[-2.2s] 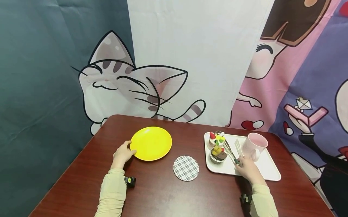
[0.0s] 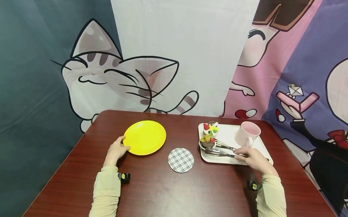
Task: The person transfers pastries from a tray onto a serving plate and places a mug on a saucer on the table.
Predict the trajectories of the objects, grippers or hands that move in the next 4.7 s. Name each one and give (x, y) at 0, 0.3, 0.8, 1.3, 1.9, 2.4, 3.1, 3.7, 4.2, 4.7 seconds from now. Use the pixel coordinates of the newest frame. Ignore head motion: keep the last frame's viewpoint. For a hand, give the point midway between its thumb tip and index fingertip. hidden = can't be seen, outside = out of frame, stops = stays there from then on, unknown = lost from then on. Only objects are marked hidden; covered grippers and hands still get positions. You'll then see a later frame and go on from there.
metal serving tongs: (231, 153) (232, 153) (228, 151) (225, 150) (226, 152) (228, 151) (218, 143) (196, 141) (179, 137) (162, 135)
chocolate cupcake with fruit: (208, 143) (209, 144) (209, 144) (208, 143) (209, 143) (209, 144) (201, 131) (179, 132) (162, 130) (146, 131)
right hand: (235, 157) (237, 158) (231, 156) (228, 156) (230, 158) (232, 155) (221, 147) (199, 145) (179, 140) (163, 138)

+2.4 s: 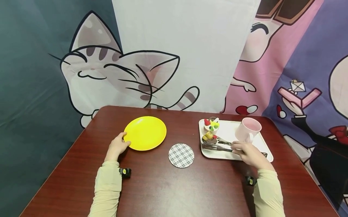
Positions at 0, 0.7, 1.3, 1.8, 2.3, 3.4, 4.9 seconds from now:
metal serving tongs: (228, 147) (219, 139) (197, 137) (180, 133) (163, 131) (154, 132) (174, 135)
chocolate cupcake with fruit: (209, 140) (202, 127) (180, 128) (163, 126) (147, 127) (137, 128) (137, 129)
right hand: (232, 151) (222, 143) (199, 141) (180, 136) (164, 134) (152, 135) (174, 138)

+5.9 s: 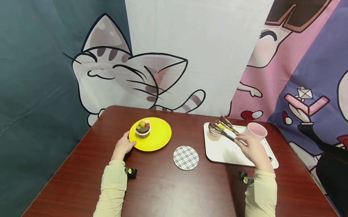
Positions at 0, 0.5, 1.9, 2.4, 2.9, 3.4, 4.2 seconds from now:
metal serving tongs: (235, 136) (244, 141) (223, 141) (222, 139) (221, 137) (222, 137) (224, 138)
right hand: (235, 141) (247, 147) (222, 145) (220, 143) (220, 142) (223, 138) (224, 143)

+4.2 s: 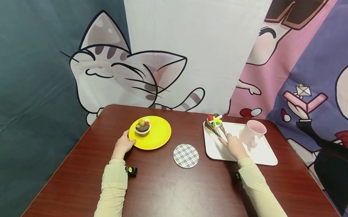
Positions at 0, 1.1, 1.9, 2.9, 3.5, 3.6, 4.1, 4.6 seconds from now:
metal serving tongs: (223, 136) (217, 133) (196, 133) (175, 138) (177, 141) (180, 141) (198, 137) (219, 136)
white cream cupcake with fruit: (214, 123) (204, 121) (180, 119) (160, 129) stops
right hand: (224, 141) (217, 138) (194, 135) (174, 142) (179, 146) (181, 146) (199, 142) (219, 141)

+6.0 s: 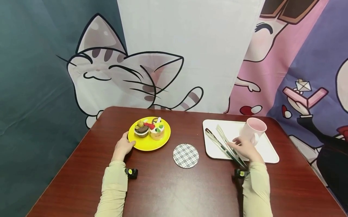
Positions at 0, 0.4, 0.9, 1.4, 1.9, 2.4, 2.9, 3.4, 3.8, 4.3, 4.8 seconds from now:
pink mug: (253, 130) (253, 130) (253, 130) (253, 131) (253, 131) (258, 123) (256, 117) (241, 119) (232, 121) (227, 123) (216, 126)
right hand: (231, 145) (268, 144) (257, 138) (252, 138) (256, 137) (263, 131) (265, 128) (255, 128) (248, 128) (244, 129) (229, 130)

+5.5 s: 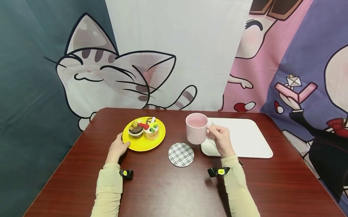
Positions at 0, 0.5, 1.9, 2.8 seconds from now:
pink mug: (196, 128) (188, 133) (183, 145) (183, 145)
right hand: (211, 132) (200, 135) (194, 144) (199, 142)

